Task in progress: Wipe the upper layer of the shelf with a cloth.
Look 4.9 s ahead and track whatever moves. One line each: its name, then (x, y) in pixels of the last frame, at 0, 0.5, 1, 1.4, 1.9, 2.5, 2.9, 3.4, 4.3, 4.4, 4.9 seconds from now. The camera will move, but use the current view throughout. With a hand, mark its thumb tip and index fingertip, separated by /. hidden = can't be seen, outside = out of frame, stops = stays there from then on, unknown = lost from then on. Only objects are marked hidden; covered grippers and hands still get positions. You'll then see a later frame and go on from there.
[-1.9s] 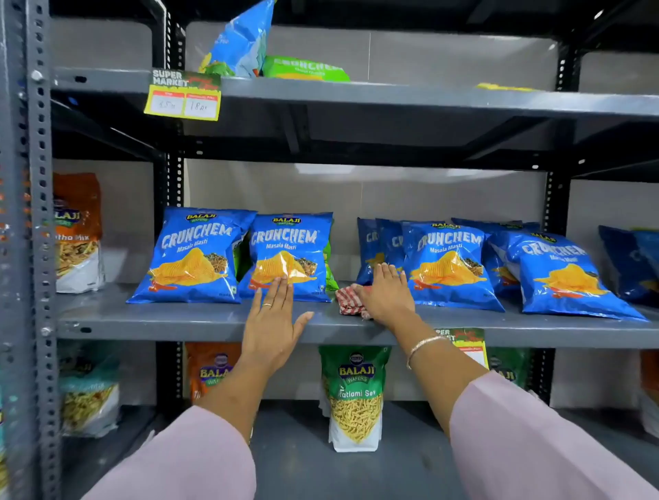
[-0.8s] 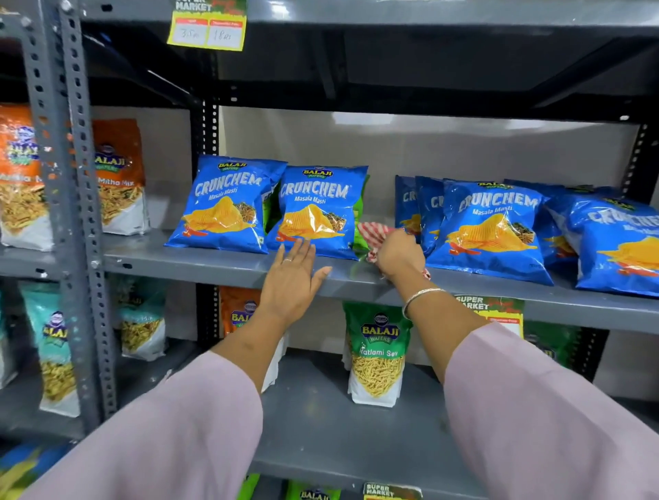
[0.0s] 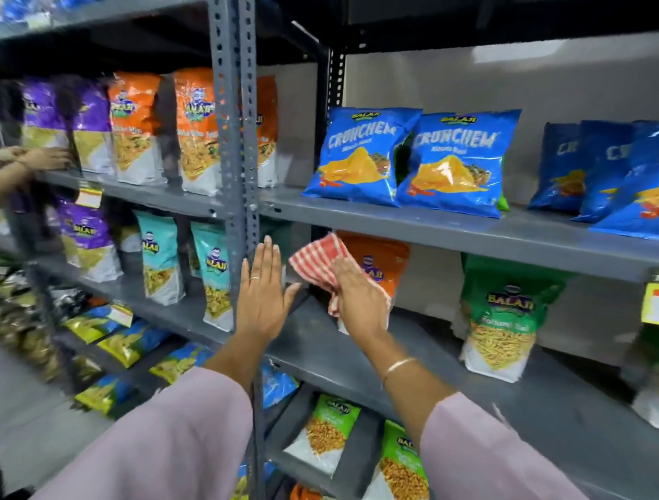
red and white checked cloth: (323, 266) (312, 278) (313, 292) (320, 318) (293, 324) (304, 333) (300, 344) (312, 329) (329, 310) (322, 311) (280, 349)
left hand: (297, 279)/(273, 248) (268, 237)/(251, 203) (267, 242)/(241, 212) (266, 244)/(243, 213) (265, 244)/(243, 214) (268, 247)/(252, 216) (267, 246)/(250, 215) (268, 245)/(242, 213) stops
right hand: (345, 284)/(334, 257) (324, 296)/(321, 274) (324, 307)/(324, 288) (308, 331)/(329, 312) (287, 333)/(290, 314) (309, 333)/(296, 334) (300, 343)/(292, 346) unknown

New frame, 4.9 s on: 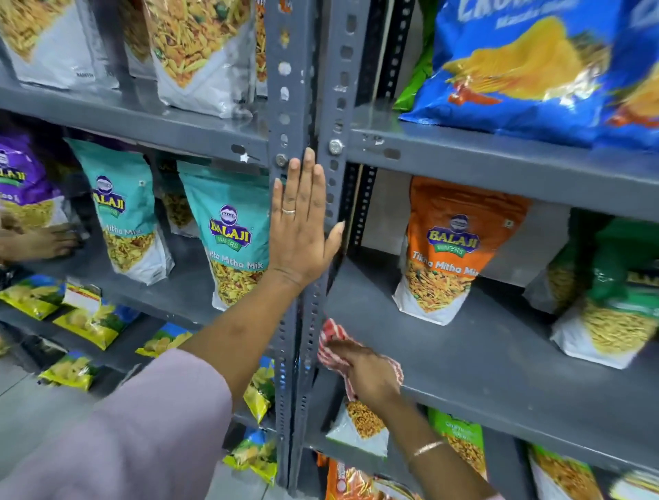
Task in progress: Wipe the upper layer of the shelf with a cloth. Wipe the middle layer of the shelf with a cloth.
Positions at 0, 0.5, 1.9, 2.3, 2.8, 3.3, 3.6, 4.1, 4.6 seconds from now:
red and white checked cloth: (343, 353) (349, 329) (530, 346) (502, 304) (482, 301) (529, 429) (542, 372) (517, 355) (490, 293)
left hand: (338, 214)/(314, 156) (340, 216)/(308, 161) (461, 383)/(432, 362) (458, 385)/(437, 363) (456, 386)/(434, 363) (453, 390)/(434, 368) (451, 390)/(432, 370) (455, 389)/(435, 367) (455, 385)/(435, 362)
right hand: (339, 355)/(326, 337) (335, 349)/(334, 312) (515, 360)/(530, 330) (489, 317)/(505, 295) (478, 305)/(468, 288) (553, 446)/(518, 416) (546, 380)/(519, 358) (519, 363)/(512, 340) (475, 296)/(484, 277)

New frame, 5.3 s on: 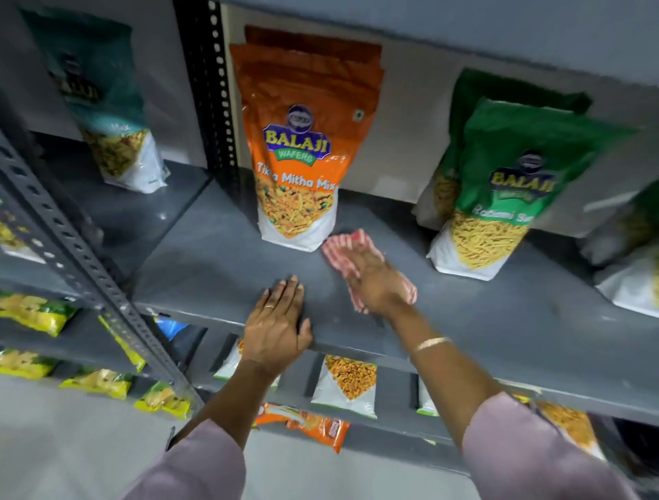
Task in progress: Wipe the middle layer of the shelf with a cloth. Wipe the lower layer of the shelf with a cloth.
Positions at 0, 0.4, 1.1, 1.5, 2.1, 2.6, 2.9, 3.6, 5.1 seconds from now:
red and white checked cloth: (358, 263) (424, 302) (466, 306) (601, 327) (542, 252) (535, 287) (591, 397) (595, 336) (583, 345)
left hand: (303, 322)/(293, 300) (299, 321)/(289, 304) (441, 315)/(403, 299) (534, 348)/(469, 337) (508, 357)/(472, 336) (506, 359)/(472, 336) (504, 363)/(473, 341) stops
right hand: (349, 266)/(347, 240) (402, 321)/(409, 273) (458, 334)/(466, 278) (582, 337)/(611, 306) (529, 257)/(534, 232) (530, 293)/(519, 268) (602, 401)/(571, 383) (587, 342)/(585, 308) (589, 358)/(554, 321)

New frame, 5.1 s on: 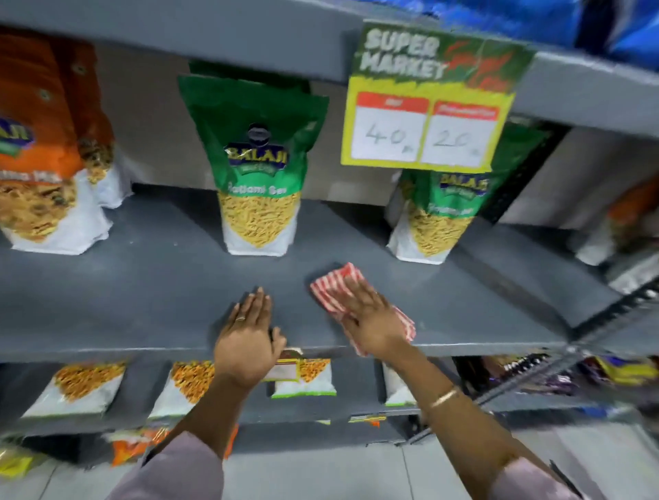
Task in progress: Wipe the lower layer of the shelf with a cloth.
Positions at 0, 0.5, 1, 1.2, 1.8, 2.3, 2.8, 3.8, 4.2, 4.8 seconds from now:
red and white checked cloth: (350, 299) (354, 292) (479, 299) (492, 303) (508, 267) (472, 248) (452, 225) (519, 343) (550, 343) (497, 258)
left hand: (271, 331)/(262, 317) (303, 321)/(282, 310) (438, 318)/(406, 318) (450, 318)/(413, 319) (452, 313)/(412, 314) (451, 313)/(412, 312) (445, 325)/(416, 309) (450, 324)/(415, 307) (450, 325)/(417, 311) (450, 325)/(419, 304)
right hand: (344, 310)/(336, 283) (347, 303)/(342, 271) (469, 313)/(460, 277) (486, 316)/(472, 290) (499, 282)/(493, 252) (467, 257)/(456, 229) (445, 250)/(435, 220) (518, 324)/(515, 320) (539, 323)/(548, 339) (486, 262)/(485, 243)

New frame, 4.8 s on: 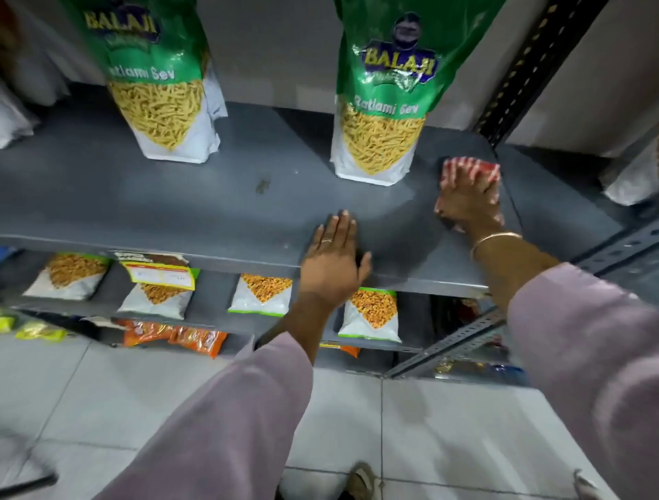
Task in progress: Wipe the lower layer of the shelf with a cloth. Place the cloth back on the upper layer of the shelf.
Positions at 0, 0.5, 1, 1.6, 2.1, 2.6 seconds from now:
red and white checked cloth: (470, 182) (442, 146) (424, 235) (392, 259) (376, 235) (71, 210)
left hand: (366, 252)/(348, 229) (363, 255)/(346, 236) (365, 256)/(346, 241) (369, 226)/(348, 233) (371, 223)/(369, 214) (48, 186)/(72, 161)
right hand: (451, 187)/(461, 164) (417, 133)/(422, 137) (431, 252)/(411, 229) (417, 232)/(420, 251) (380, 222)/(398, 216) (65, 179)/(112, 164)

